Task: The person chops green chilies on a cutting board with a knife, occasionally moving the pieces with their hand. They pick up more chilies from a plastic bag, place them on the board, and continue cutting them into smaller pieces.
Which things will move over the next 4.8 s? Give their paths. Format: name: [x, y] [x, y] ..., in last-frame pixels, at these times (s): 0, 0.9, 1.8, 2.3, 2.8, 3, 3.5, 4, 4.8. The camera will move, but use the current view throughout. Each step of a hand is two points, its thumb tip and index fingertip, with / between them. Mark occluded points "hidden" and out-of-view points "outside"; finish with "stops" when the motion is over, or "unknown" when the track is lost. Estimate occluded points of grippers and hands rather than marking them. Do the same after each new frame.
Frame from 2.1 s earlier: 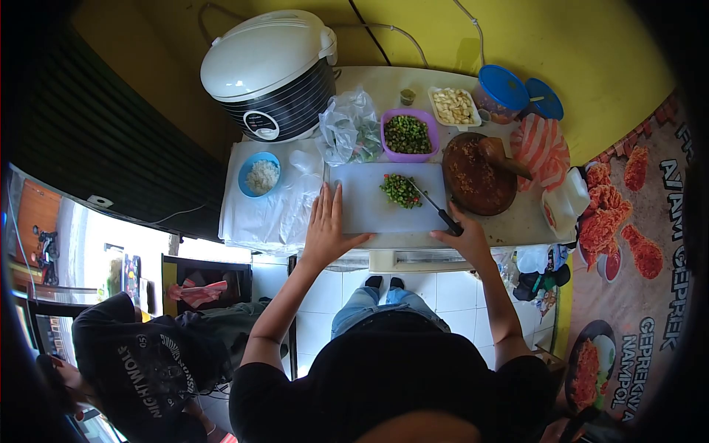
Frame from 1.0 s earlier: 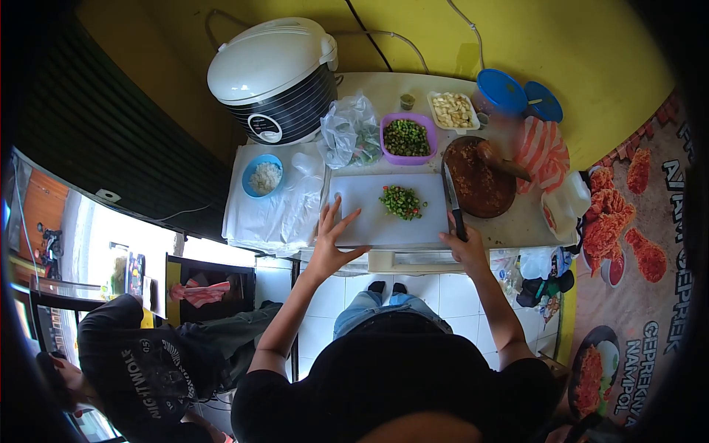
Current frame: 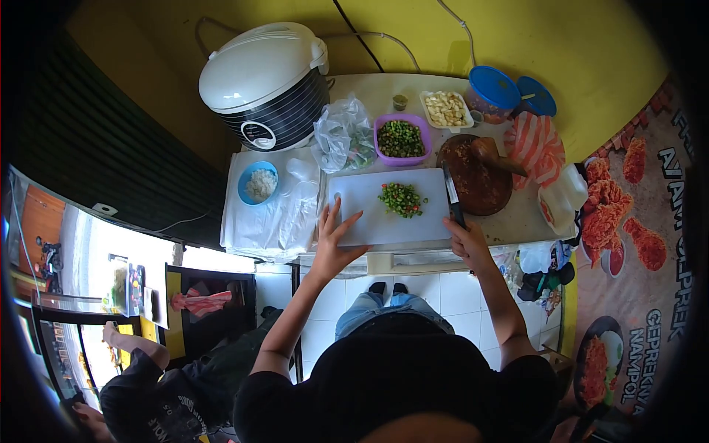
white plastic cutting board: [388, 206] [400, 196] [393, 159] stops
black-handled knife: [453, 199] [466, 182] [459, 161] [397, 166] [412, 152] [429, 137] [446, 146] [420, 121] [404, 160]
pile of chopped green chilies: [401, 199] [412, 188] [405, 149] [406, 148] [408, 139] [410, 144] [409, 146] [398, 141] [402, 136]
left hand: [365, 247]/[362, 214] [374, 238]/[383, 228] [368, 196]/[377, 186] stops
right hand: [445, 221]/[451, 226] [460, 208]/[462, 213] [452, 159]/[452, 143] [412, 187]/[402, 161] [425, 164]/[418, 153] [439, 147]/[435, 141] [459, 140]/[446, 142] [432, 124]/[418, 126] [413, 171]/[406, 158]

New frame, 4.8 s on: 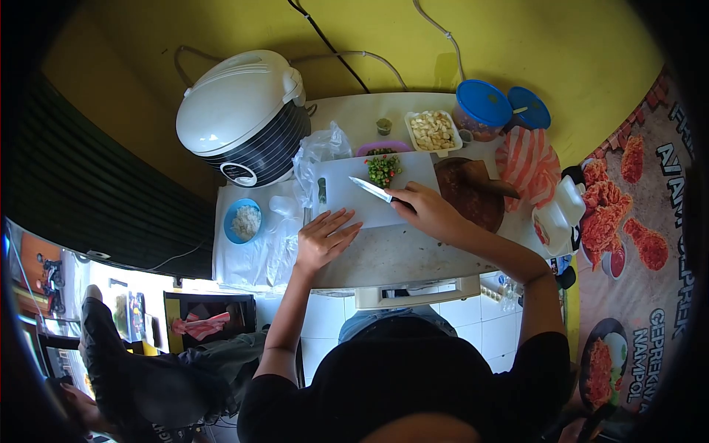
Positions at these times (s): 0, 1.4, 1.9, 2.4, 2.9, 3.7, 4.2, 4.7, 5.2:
black-handled knife: [385, 196] [404, 168] [383, 181] [410, 162] [408, 138] [399, 181] [416, 163] [390, 161] [403, 153]
right hand: [396, 207]/[388, 193] [417, 167]/[408, 161] [389, 189]/[386, 179] [421, 168]/[416, 158] [410, 145]/[403, 145] [396, 183]/[395, 171] [426, 157]/[421, 153] [401, 161]/[394, 155] [407, 158]/[405, 150]

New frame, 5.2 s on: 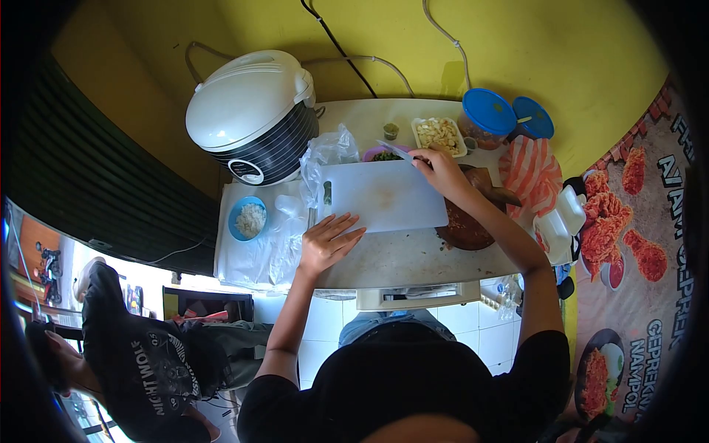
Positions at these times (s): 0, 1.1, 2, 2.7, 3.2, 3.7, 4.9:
white plastic cutting board: [382, 196] [382, 197] [382, 202] [385, 202] [387, 246] [380, 240] [374, 240]
black-handled knife: [409, 157] [407, 183] [416, 180] [453, 186] [448, 231] [437, 234] hidden
left hand: [357, 236]/[360, 230] [356, 236]/[358, 232] [356, 241]/[360, 237] [359, 241]/[364, 235] [359, 290]/[367, 286] [352, 285]/[361, 275] [316, 200]/[309, 177]
right hand: [413, 163]/[411, 155] [419, 183]/[412, 176] [425, 187]/[422, 176] [456, 192]/[454, 189] [442, 249]/[442, 240] [436, 249]/[437, 233] [353, 199]/[345, 185]

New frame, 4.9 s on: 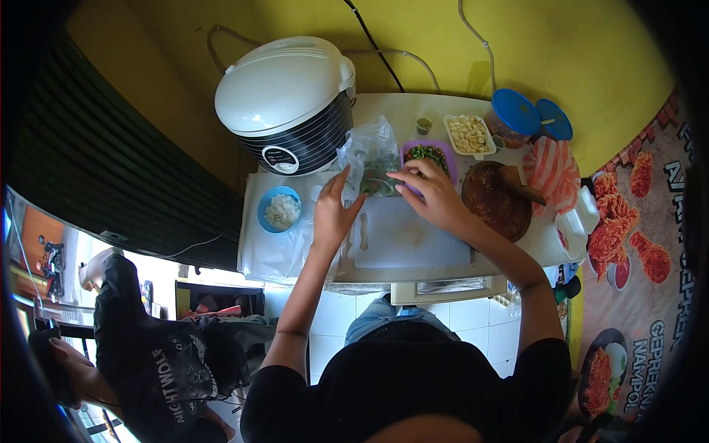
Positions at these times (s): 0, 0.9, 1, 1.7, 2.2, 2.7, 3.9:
clear plastic bag of chilies: [369, 158] [377, 171] stops
handful of whole green chilies: hidden hidden hidden hidden hidden [379, 155] [379, 220]
left hand: [357, 191]/[352, 167] [375, 194]/[364, 148] [377, 197]/[366, 149] [373, 198]/[361, 150] [373, 196]/[361, 150] [373, 190]/[360, 147] [362, 216]/[366, 201]
right hand: [400, 191]/[393, 177] [376, 177]/[376, 174] [376, 182]/[379, 171] [370, 191]/[371, 158] [370, 175]/[366, 154] [371, 164]/[369, 150] [391, 221]/[381, 211]

